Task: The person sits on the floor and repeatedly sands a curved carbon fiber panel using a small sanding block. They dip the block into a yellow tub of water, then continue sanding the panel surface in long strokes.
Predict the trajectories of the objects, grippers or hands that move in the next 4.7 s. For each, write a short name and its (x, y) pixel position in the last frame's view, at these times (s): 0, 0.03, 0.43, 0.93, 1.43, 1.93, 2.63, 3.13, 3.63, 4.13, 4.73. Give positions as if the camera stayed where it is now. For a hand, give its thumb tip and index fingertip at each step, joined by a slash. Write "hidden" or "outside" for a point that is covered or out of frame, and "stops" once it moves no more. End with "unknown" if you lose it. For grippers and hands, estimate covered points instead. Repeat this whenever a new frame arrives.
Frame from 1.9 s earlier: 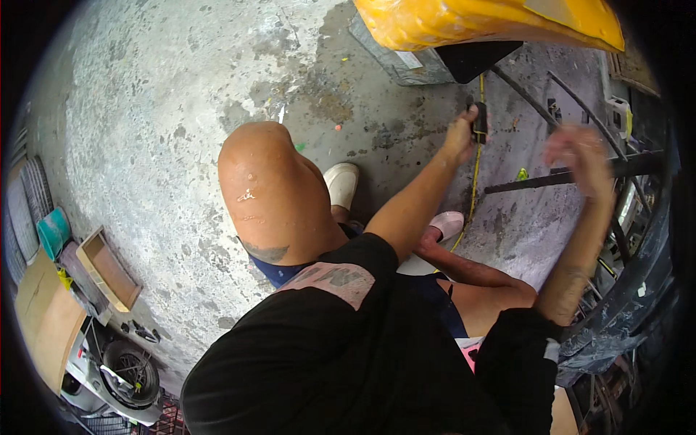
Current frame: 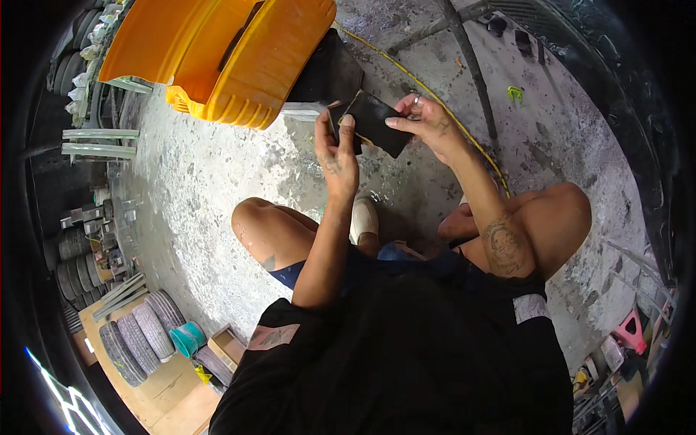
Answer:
black sandpaper sheet: (378, 122) (380, 121) (374, 121) (401, 113) (404, 115) (389, 119) (385, 117) (397, 128) (393, 128) (393, 130) (380, 143)
brown rectangular sanding block: hidden hidden hidden hidden hidden hidden (352, 121) (391, 131) (394, 139) (396, 141) (383, 154)
dark worn sanding block: (344, 129) (345, 128) (351, 122) (318, 103) hidden hidden hidden hidden hidden hidden hidden
left hand: (346, 118)/(342, 109) (348, 120)/(344, 110) (349, 113)/(345, 99) (299, 94)/(305, 78) (237, 24)/(224, 23) (268, 25)/(267, 20) (357, 124)/(348, 102) (391, 125)/(381, 105) (388, 124)/(373, 100) (388, 124)/(373, 99) (378, 139)/(363, 120)
right hand: (390, 120)/(394, 113) (390, 122)/(395, 115) (385, 127)/(394, 119) (417, 90)/(422, 94) (417, 93)/(425, 97) (400, 99)/(407, 103) (401, 92)/(404, 98) (411, 103)/(417, 101) (409, 102)/(418, 99) (403, 105)/(408, 95) (421, 107)/(421, 98)

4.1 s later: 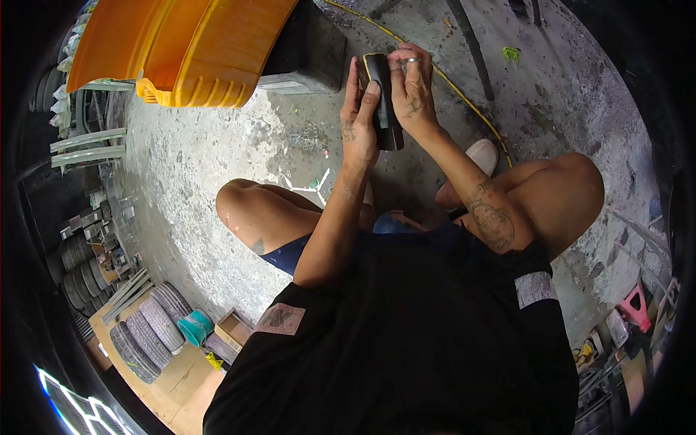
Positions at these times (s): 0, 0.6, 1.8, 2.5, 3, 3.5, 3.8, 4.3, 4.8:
black sandpaper sheet: (380, 92) (368, 108) (394, 127) (353, 127) (364, 118) (374, 109) (367, 105) (379, 102) (369, 113)
brown rectangular sanding block: (384, 104) (371, 119) (395, 136) (357, 137) (362, 137) (361, 125) (352, 124) (345, 117) (344, 118)
left hand: (374, 86)/(356, 61) (364, 103)/(348, 85) (400, 122)/(388, 108) (339, 126)/(337, 112) (345, 115)/(360, 96) (350, 103)/(354, 88) (338, 104)/(348, 90) (350, 104)/(334, 82) (344, 104)/(335, 84)
right hand: (390, 65)/(394, 54) (409, 65)/(409, 57) (529, 207)/(529, 207) (559, 186)/(561, 176) (366, 97)/(361, 82) (378, 92)/(378, 73) (373, 92)/(371, 74) (385, 85)/(386, 71) (381, 92)/(379, 75)

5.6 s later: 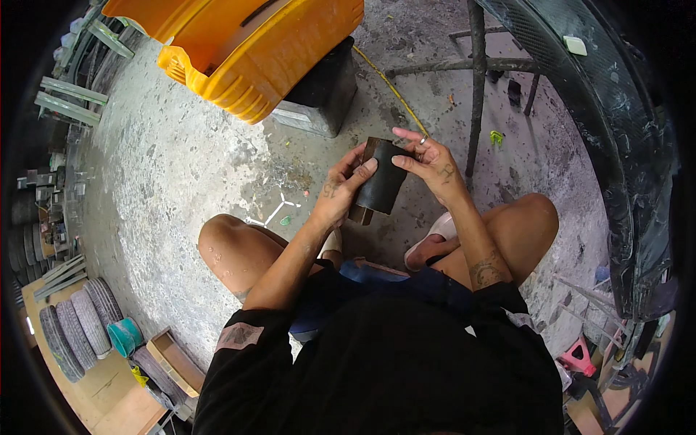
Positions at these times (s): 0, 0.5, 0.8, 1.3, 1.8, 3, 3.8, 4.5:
black sandpaper sheet: (383, 177) (383, 177) (385, 179) (379, 173) (384, 163) hidden (369, 148) (369, 166)
brown rectangular sanding block: (370, 181) (372, 184) (373, 187) (375, 182) (381, 169) hidden (368, 150) (368, 169)
left hand: (373, 162)/(373, 146) (373, 163)/(375, 147) (374, 166)/(377, 150) (380, 169)/(369, 143) (380, 172)/(369, 136) (276, 20)/(282, 5) (370, 159)/(369, 139) (372, 176)/(364, 154)
right hand: (396, 160)/(392, 136) (396, 160)/(391, 137) (396, 160)/(390, 142) (398, 163)/(392, 158) (395, 166)/(390, 152) (398, 179)/(406, 147) outside (491, 312)/(486, 312)

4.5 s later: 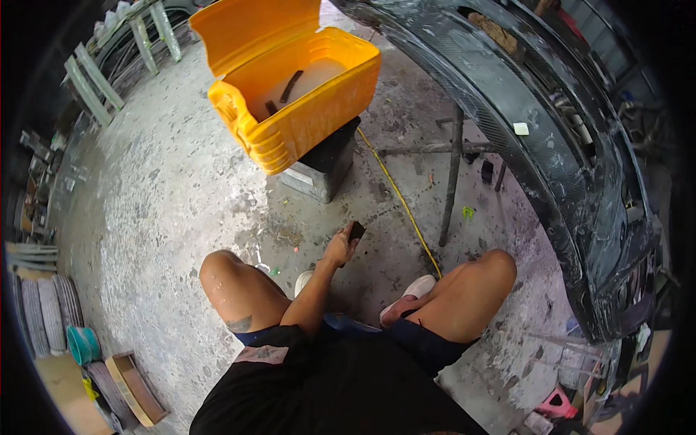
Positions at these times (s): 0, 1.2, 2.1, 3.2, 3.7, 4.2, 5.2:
black sandpaper sheet: (356, 232) (362, 230) (355, 227) (367, 27) (419, 63) (401, 30) (441, 67)
brown rectangular sanding block: (355, 234) (360, 233) (354, 229) (368, 31) (418, 67) (400, 34) (439, 71)
left hand: (357, 241)/(352, 221) (363, 239)/(357, 219) (357, 234)/(351, 215) (376, 31)/(346, 7) (423, 75)/(400, 45) (407, 47)/(386, 18) (439, 91)/(429, 53)
right hand: (461, 364)/(456, 365) (431, 380)/(428, 382) (535, 27)/(536, 8) (534, 58)/(523, 22) (549, 73)/(541, 35) (552, 72)/(547, 36) (545, 70)/(532, 32)

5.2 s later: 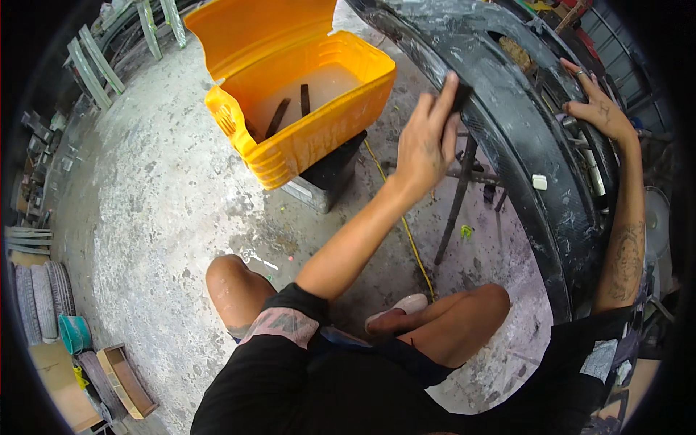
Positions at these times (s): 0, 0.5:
black sandpaper sheet: (461, 96) (391, 14)
brown rectangular sanding block: (459, 100) (389, 18)
left hand: (455, 121)/(451, 78) (411, 42)/(411, 5)
right hand: (570, 107)/(561, 61) (563, 98)/(554, 46)

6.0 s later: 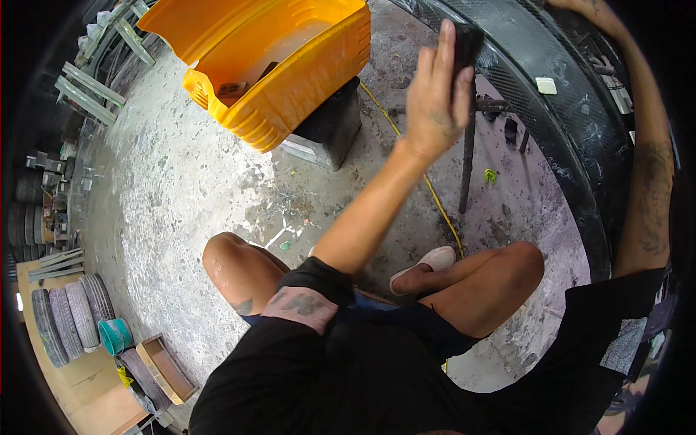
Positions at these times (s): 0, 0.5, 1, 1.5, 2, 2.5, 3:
black sandpaper sheet: (467, 47) (424, 26) (454, 33) outside outside (482, 38) (437, 20)
brown rectangular sanding block: (464, 52) (459, 45) (453, 37) (462, 39) (471, 41) (480, 43) hidden
left hand: (462, 76)/(438, 25) (455, 30)/outside (444, 37)/(419, 3) (405, 0)/outside outside (457, 46)/outside (460, 17)/outside

